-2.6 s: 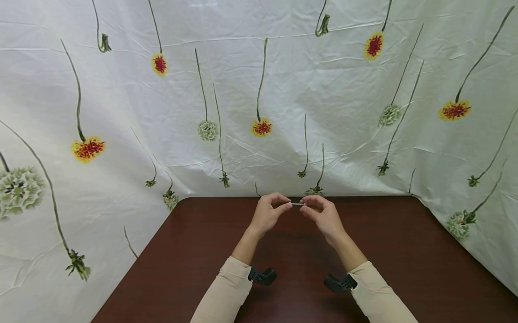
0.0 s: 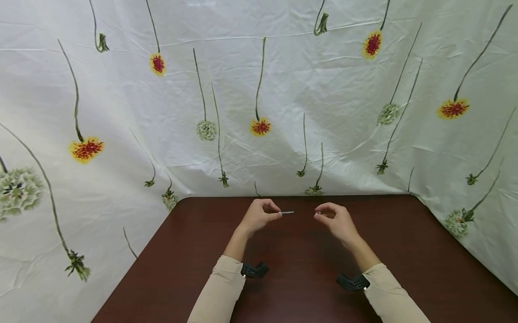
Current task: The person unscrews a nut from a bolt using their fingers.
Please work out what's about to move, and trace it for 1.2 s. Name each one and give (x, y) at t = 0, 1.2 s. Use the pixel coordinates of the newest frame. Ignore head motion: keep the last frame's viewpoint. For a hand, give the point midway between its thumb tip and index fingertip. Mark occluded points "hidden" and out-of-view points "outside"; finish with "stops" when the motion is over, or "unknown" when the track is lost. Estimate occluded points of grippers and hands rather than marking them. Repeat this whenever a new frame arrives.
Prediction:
silver metal bolt: (287, 213) (276, 236)
small silver nut: (318, 213) (333, 235)
left hand: (271, 214) (261, 235)
right hand: (304, 213) (320, 233)

